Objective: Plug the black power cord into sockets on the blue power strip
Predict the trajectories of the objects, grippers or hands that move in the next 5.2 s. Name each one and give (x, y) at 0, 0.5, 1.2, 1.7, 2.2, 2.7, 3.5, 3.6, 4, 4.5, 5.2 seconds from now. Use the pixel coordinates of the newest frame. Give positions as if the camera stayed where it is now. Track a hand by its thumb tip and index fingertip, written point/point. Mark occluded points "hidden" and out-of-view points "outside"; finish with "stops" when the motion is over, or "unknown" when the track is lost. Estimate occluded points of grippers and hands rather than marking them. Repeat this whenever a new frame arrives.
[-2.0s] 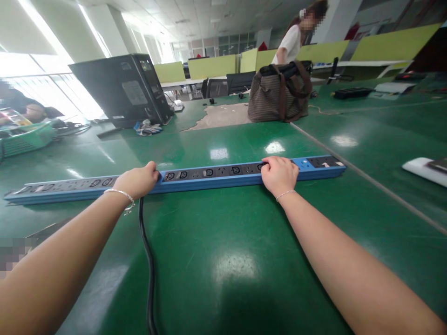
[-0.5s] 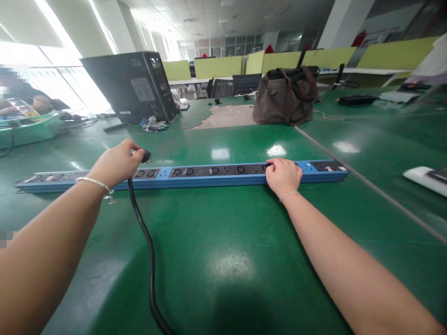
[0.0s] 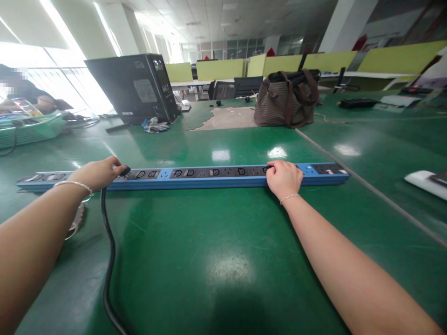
black power cord with plug: (110, 234) (105, 236) (113, 236) (109, 236) (115, 238) (114, 237) (112, 238) (111, 238) (106, 224) (137, 233) (136, 236)
left hand: (127, 166)/(118, 168) (128, 169)/(120, 170) (131, 169)/(121, 173) (129, 170)/(121, 172) (129, 169)/(120, 173) (128, 168)/(121, 174) (126, 167)/(118, 172) (126, 166)/(118, 171) (106, 146)/(97, 151) (159, 164)/(152, 176) (164, 166)/(157, 169)

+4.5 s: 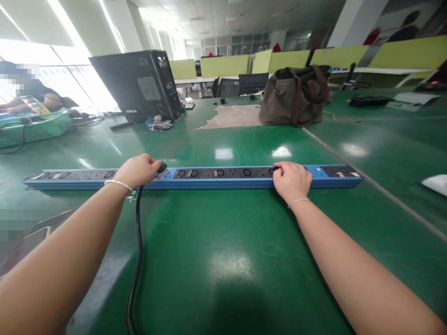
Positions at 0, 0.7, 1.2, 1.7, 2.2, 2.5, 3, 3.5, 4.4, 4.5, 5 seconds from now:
black power cord with plug: (140, 234) (139, 237) (140, 237) (145, 239) (142, 238) (143, 237) (142, 238) (163, 239) (183, 237) (183, 237) (187, 237)
left hand: (162, 164)/(155, 176) (167, 167)/(160, 169) (169, 168)/(161, 168) (169, 168)/(161, 170) (169, 169)/(162, 170) (170, 169)/(162, 171) (169, 169)/(161, 170) (188, 163)/(185, 172) (205, 167)/(199, 166) (206, 167)/(199, 167) (207, 170)/(202, 170)

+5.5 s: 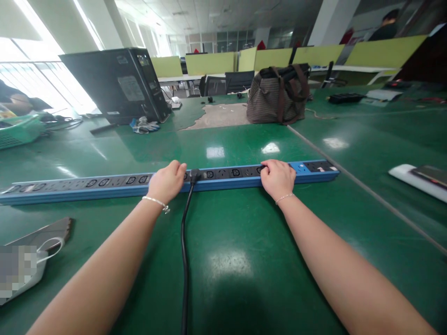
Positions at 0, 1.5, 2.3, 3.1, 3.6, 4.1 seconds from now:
black power cord with plug: (184, 236) (209, 253) (207, 249) (206, 251) (203, 243) hidden
left hand: (185, 168)/(181, 173) (181, 191)/(185, 174) (180, 189)/(185, 175) (181, 188)/(185, 175) stops
right hand: (268, 168)/(262, 165) (191, 180)/(198, 170) (192, 180)/(197, 169) (191, 182)/(196, 168) (197, 170)/(197, 158) unknown

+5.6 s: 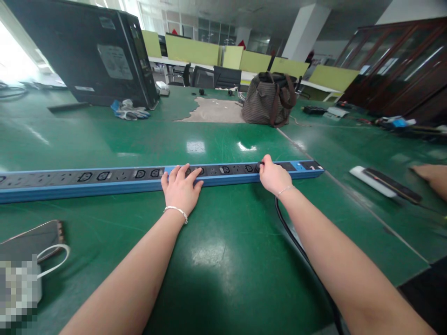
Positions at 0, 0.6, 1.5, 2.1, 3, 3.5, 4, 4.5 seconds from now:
black power cord with plug: (290, 234) (289, 233) (300, 235) (330, 231) (325, 229) (324, 230) (331, 226) (325, 227)
right hand: (262, 166)/(263, 163) (262, 166)/(262, 164) (289, 157)/(288, 153) (295, 158)/(299, 162) (292, 161)/(298, 161) (291, 163)/(297, 164) stops

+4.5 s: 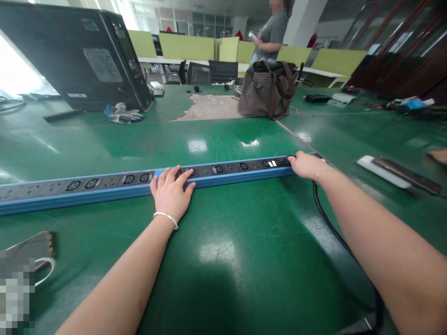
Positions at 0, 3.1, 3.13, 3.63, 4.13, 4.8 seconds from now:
black power cord with plug: (329, 224) (343, 220) (342, 219) (343, 221) (341, 220) (336, 220)
right hand: (288, 157)/(294, 161) (297, 156)/(305, 162) (297, 156)/(305, 162) (301, 156)/(306, 164) (303, 151)/(304, 161) (293, 155)/(297, 163)

